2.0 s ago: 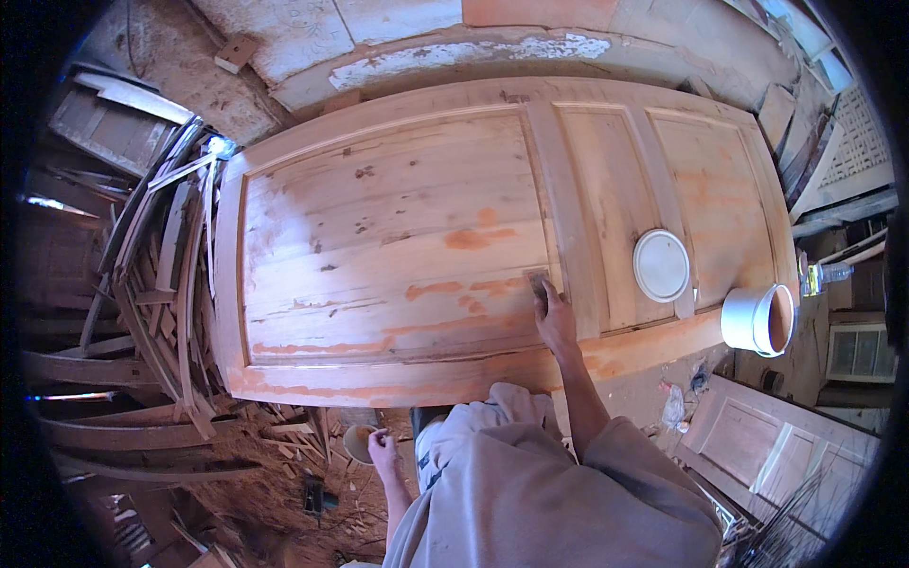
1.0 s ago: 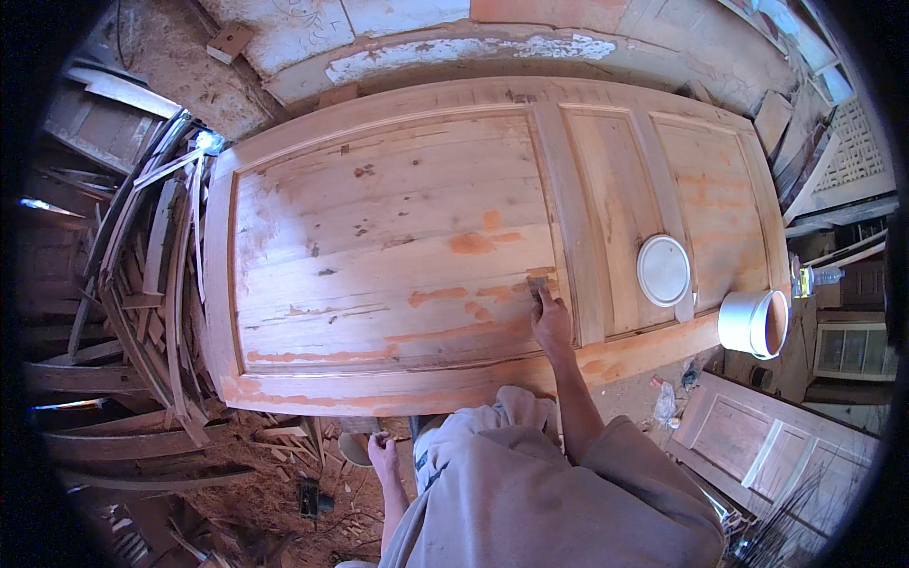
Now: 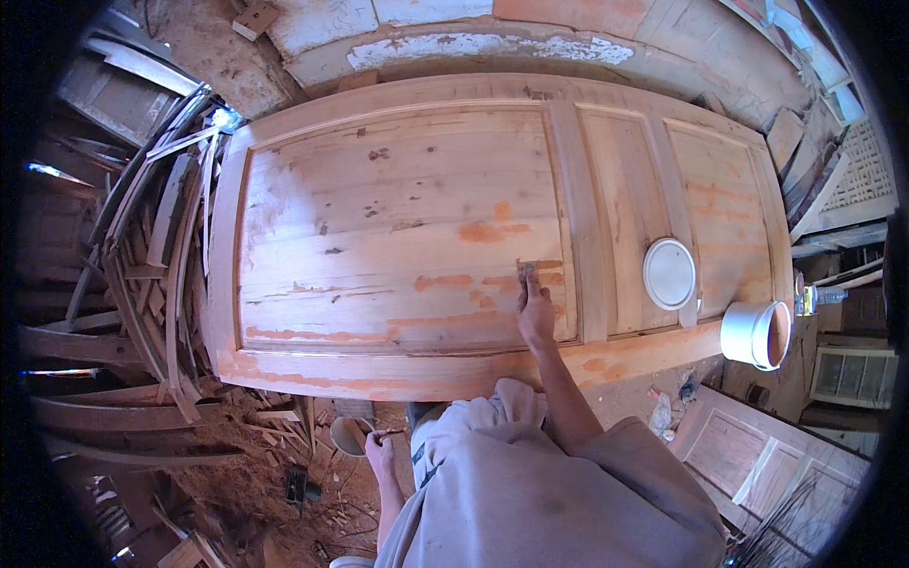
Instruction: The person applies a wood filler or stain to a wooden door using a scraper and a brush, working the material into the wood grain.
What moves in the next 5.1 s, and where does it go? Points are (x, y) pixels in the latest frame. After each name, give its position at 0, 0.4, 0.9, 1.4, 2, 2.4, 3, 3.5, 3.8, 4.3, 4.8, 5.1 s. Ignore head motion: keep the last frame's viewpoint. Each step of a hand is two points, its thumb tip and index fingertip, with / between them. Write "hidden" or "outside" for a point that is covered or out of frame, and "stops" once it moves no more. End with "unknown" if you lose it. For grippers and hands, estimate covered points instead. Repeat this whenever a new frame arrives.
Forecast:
metal putty knife: (528, 280) (521, 283) (526, 273) (569, 269) (539, 316) (516, 287) (516, 278) (504, 282) (496, 282) (483, 285) (474, 294) (482, 284)
left hand: (384, 441)/(383, 436) (389, 444)/(387, 438) (396, 451)/(394, 444) (408, 453)/(405, 447) (403, 456)/(400, 451) (379, 447)/(377, 442) (354, 427)/(352, 424) (344, 421)/(341, 419) stops
right hand: (525, 297)/(532, 276) (520, 299)/(526, 279) (531, 280)/(522, 268) (572, 273)/(569, 268) (528, 310)/(529, 294) (513, 296)/(520, 273) (508, 286)/(516, 271) (497, 294)/(506, 273) (487, 293)/(497, 273) (481, 296)/(486, 280) (469, 301)/(477, 279) (474, 294)/(484, 275)

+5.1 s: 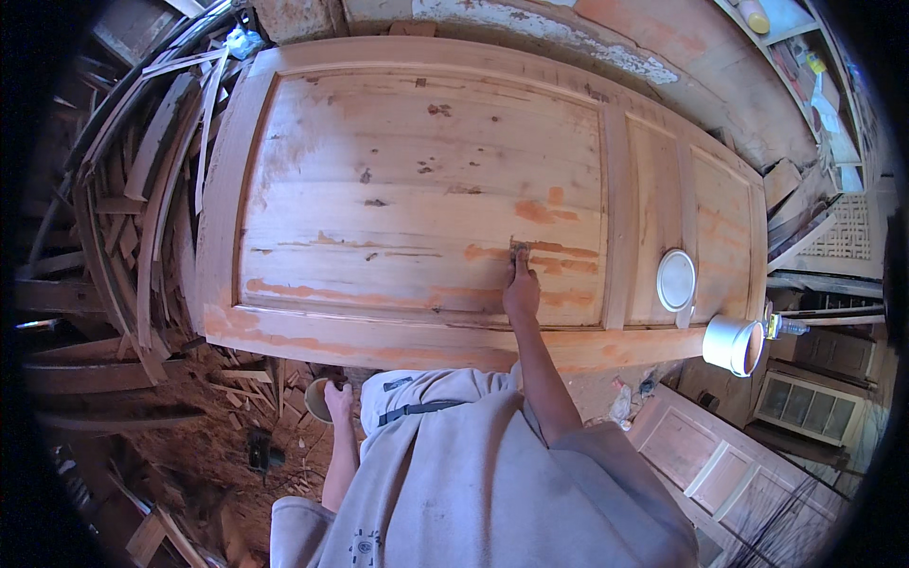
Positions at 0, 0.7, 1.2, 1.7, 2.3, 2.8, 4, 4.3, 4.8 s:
metal putty knife: (520, 260) (536, 256) (579, 257) (505, 259) (503, 260) (487, 254) (463, 273) (469, 241) (502, 255)
left hand: (345, 387)/(340, 384) (352, 397)/(349, 393) (361, 395)/(358, 391) (333, 379)/(327, 380) (338, 379)/(332, 379) (340, 375)/(333, 377) (340, 377)/(337, 378) (349, 377)/(345, 377) (357, 395)/(353, 392)
right hand: (511, 269)/(522, 251) (538, 260)/(536, 252) (572, 264)/(570, 248) (500, 267)/(513, 249) (494, 266)/(506, 247) (484, 263)/(496, 244) (461, 277)/(467, 255) (471, 252)/(471, 235) (506, 259)/(504, 249)

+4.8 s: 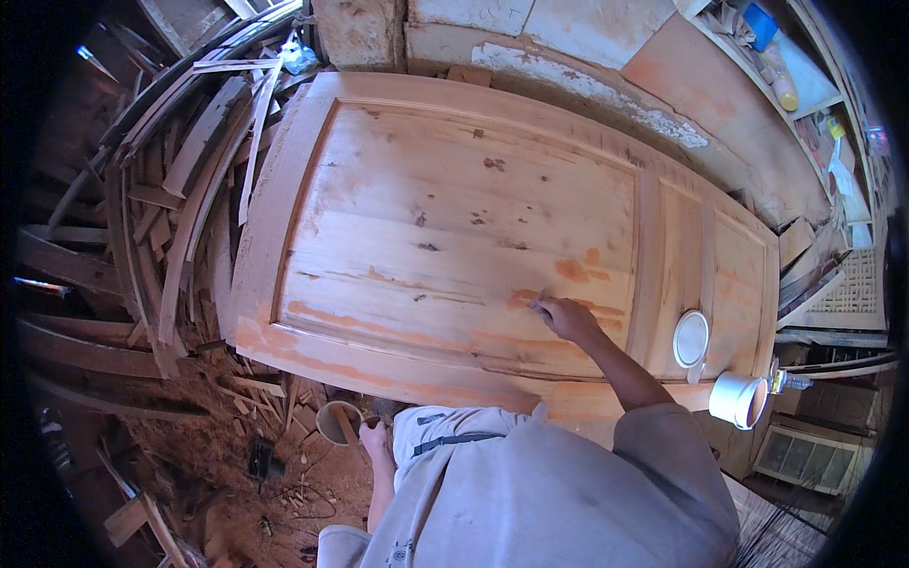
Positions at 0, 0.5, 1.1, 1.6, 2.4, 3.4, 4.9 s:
metal putty knife: (541, 308) (616, 354) (578, 434) (575, 417) (591, 444) (580, 421) (760, 430)
left hand: (381, 422)/(376, 419) (376, 418)/(374, 415) (362, 403)/(359, 401) (370, 404)/(366, 401) (386, 431)/(383, 431) (379, 431)/(380, 432) (450, 448)/(449, 444)
right hand: (545, 312)/(543, 303) (612, 333)/(607, 326) (593, 422)/(578, 425) (576, 415)/(565, 420) (599, 443)/(588, 448) (583, 421)/(585, 425) (754, 434)/(764, 428)

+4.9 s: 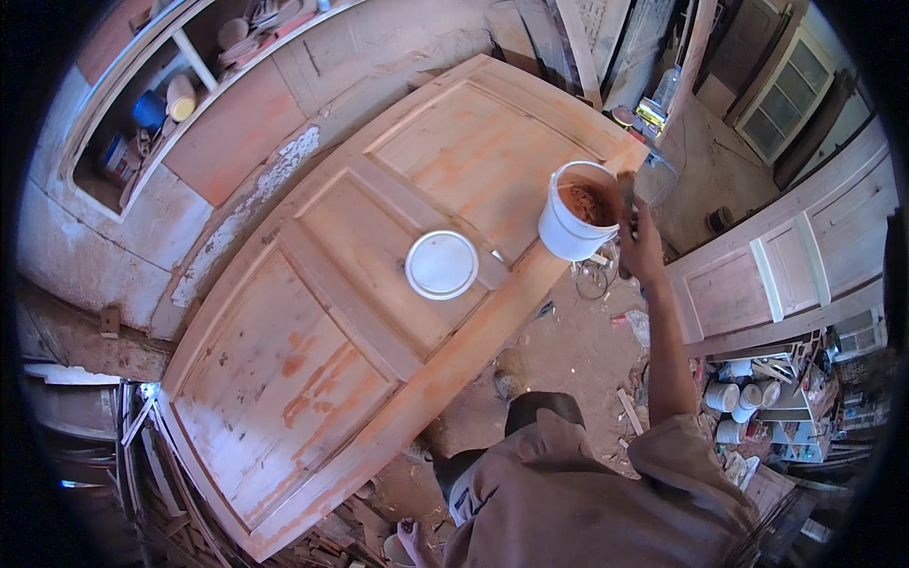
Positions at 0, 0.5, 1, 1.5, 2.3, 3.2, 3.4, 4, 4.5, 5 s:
metal putty knife: (626, 213) (604, 222) (592, 197) (579, 187) (580, 194) (601, 180) (610, 183) (612, 189) (600, 209) (520, 287)
left hand: (414, 523)/(409, 521) (451, 509)/(449, 511) (463, 485)/(459, 485) (540, 459)/(538, 462) (553, 454)/(547, 456) (549, 454)/(540, 455) (546, 453)/(539, 452) (545, 437)/(540, 439) (575, 458)/(571, 462) (556, 475)/(552, 476)
right hand: (624, 227)/(628, 203) (624, 242)/(614, 218) (604, 205)/(595, 193) (588, 193)/(586, 189) (589, 194)/(589, 192) (619, 170)/(623, 178) (631, 180)/(637, 189) (626, 192)/(620, 192) (614, 202)/(594, 215) (549, 295)/(529, 283)

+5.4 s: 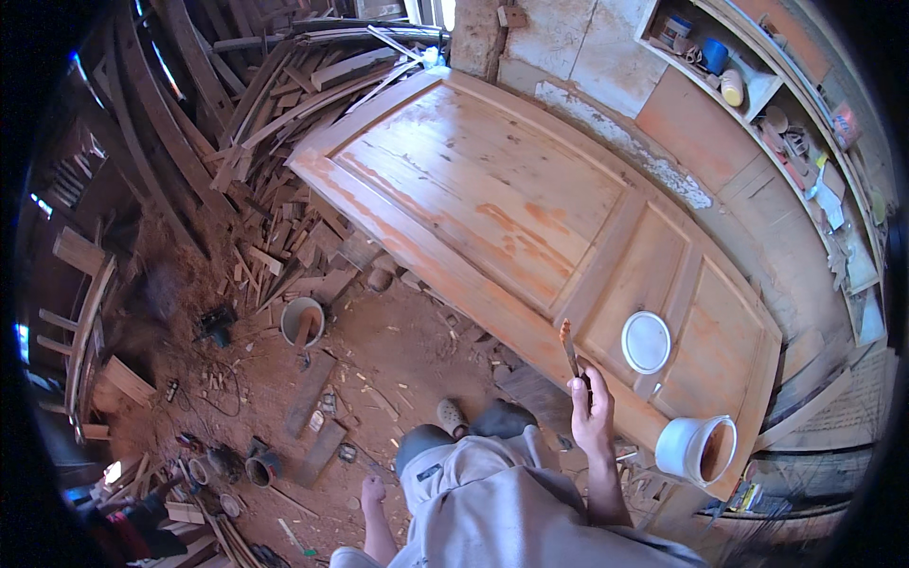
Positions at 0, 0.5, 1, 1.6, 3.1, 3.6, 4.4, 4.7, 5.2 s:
metal putty knife: (572, 356) (491, 284) (477, 234) (454, 220) (440, 206) (435, 203) (439, 192) (464, 210) (437, 212)
left hand: (379, 478)/(381, 480) (374, 458)/(372, 455) (312, 329)/(308, 322) (302, 285)/(300, 279) (286, 225)/(287, 223) (282, 229)/(283, 225) (285, 242)/(285, 239) (283, 260)/(283, 259) (294, 246)/(295, 247)
right hand: (582, 381)/(582, 364) (496, 299)/(499, 296) (474, 238)/(471, 232) (448, 223)/(458, 218) (430, 209)/(444, 204) (425, 205)/(438, 202) (436, 194)/(441, 198) (463, 211)/(468, 215) (435, 207)/(449, 204)

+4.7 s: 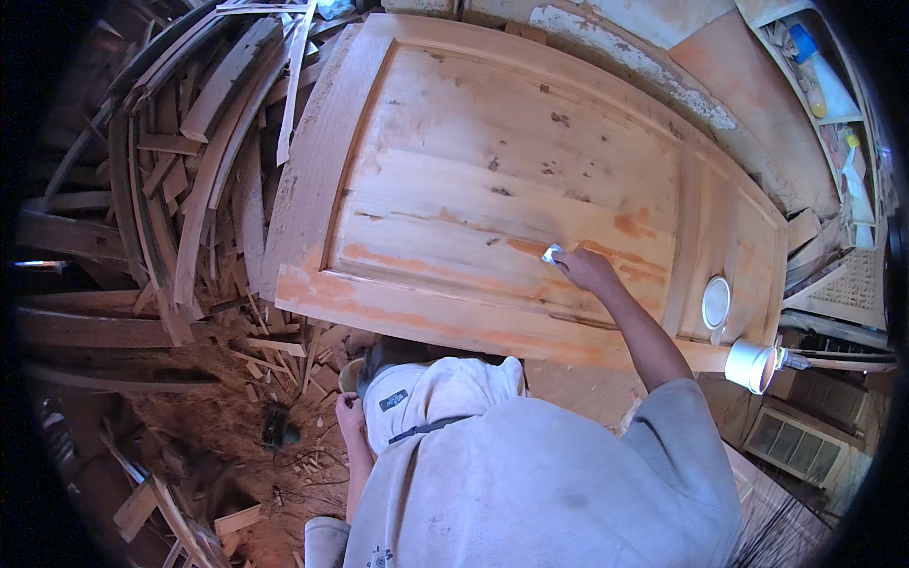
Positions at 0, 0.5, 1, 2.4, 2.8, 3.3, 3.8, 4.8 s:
metal putty knife: (555, 257) (538, 286) (539, 273) (538, 254) (526, 251) (512, 256) (496, 258) (527, 243)
left hand: (357, 398)/(353, 395) (354, 375)/(353, 373) (326, 372)/(326, 370) (329, 372)/(326, 366) (336, 366)/(334, 360) (338, 372)/(334, 369) (337, 370)/(335, 366) (344, 399)/(343, 393)
right hand: (560, 264)/(560, 260) (535, 282)/(542, 263) (541, 281)/(544, 267) (531, 261)/(537, 247) (516, 262)/(526, 245) (503, 264)/(514, 247) (489, 256)/(499, 238) (531, 250)/(533, 248)

